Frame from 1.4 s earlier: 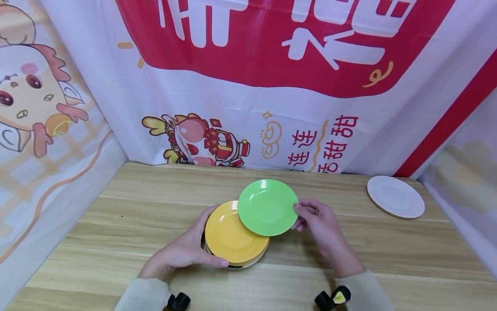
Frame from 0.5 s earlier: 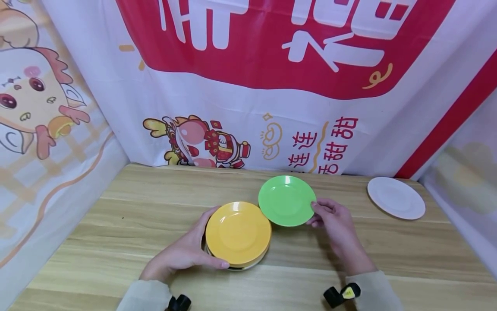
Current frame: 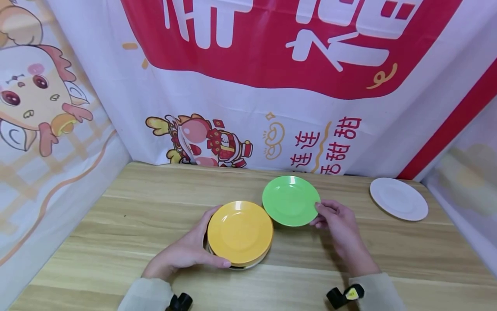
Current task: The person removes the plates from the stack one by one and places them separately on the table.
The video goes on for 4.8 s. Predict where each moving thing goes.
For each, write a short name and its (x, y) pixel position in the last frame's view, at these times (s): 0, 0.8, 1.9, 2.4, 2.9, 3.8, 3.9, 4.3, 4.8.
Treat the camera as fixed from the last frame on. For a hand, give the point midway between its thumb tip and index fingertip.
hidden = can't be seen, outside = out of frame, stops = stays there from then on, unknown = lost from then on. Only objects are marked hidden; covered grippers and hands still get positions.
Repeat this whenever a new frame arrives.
green plate: (291, 200) (302, 198) (318, 196) (325, 195) (334, 194) (345, 193) stops
right hand: (312, 202) (322, 202) (337, 202) (342, 203) (350, 204) (361, 205) stops

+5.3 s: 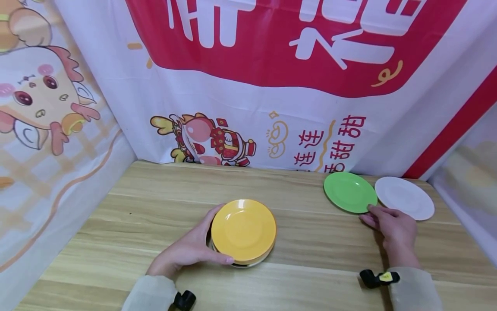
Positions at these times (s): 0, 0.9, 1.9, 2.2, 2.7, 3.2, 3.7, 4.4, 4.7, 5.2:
right hand: (367, 206) (320, 196) (272, 222) stops

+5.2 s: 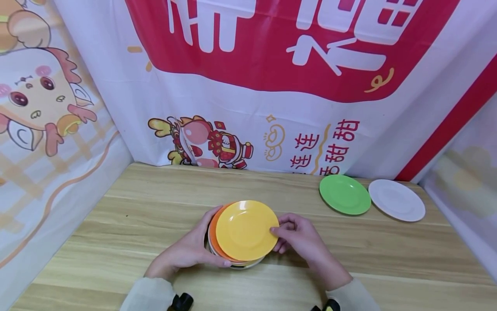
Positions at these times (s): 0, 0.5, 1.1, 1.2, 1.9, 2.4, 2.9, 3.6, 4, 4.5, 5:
yellow plate: (247, 230) (251, 228) (252, 228) (252, 228) (252, 228) (252, 228) (252, 227) (252, 226) (253, 223) (264, 208) (274, 200)
right hand: (268, 226) (271, 223) (272, 223) (272, 223) (272, 222) (273, 222) (273, 220) (273, 219) (275, 218) (284, 209) (294, 204)

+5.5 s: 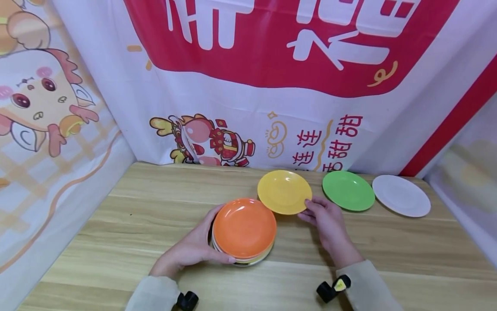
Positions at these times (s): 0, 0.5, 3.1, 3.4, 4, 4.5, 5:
yellow plate: (284, 192) (289, 188) (298, 189) stops
right hand: (302, 199) (306, 196) (313, 199) (313, 199) (313, 199) (311, 198) (289, 202)

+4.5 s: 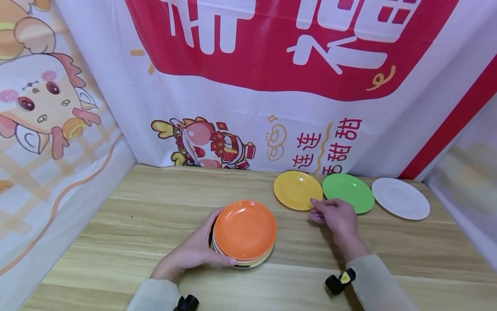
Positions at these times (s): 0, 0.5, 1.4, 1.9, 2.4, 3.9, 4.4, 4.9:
orange plate: (245, 230) (245, 230) (245, 230) (246, 230) (247, 229) (259, 230) (263, 229) (267, 228)
right hand: (311, 200) (289, 204) (267, 224) (267, 227) (268, 227) (279, 219) (283, 217) (287, 216)

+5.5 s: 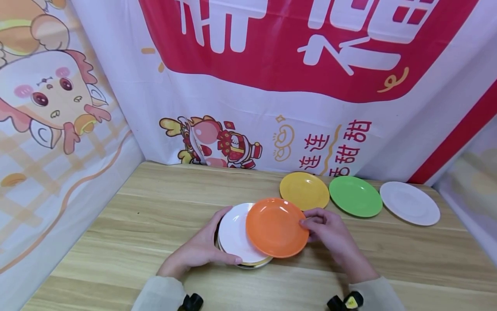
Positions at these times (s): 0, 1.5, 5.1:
orange plate: (277, 228) (341, 231) (430, 257)
right hand: (296, 217) (358, 225) (436, 224)

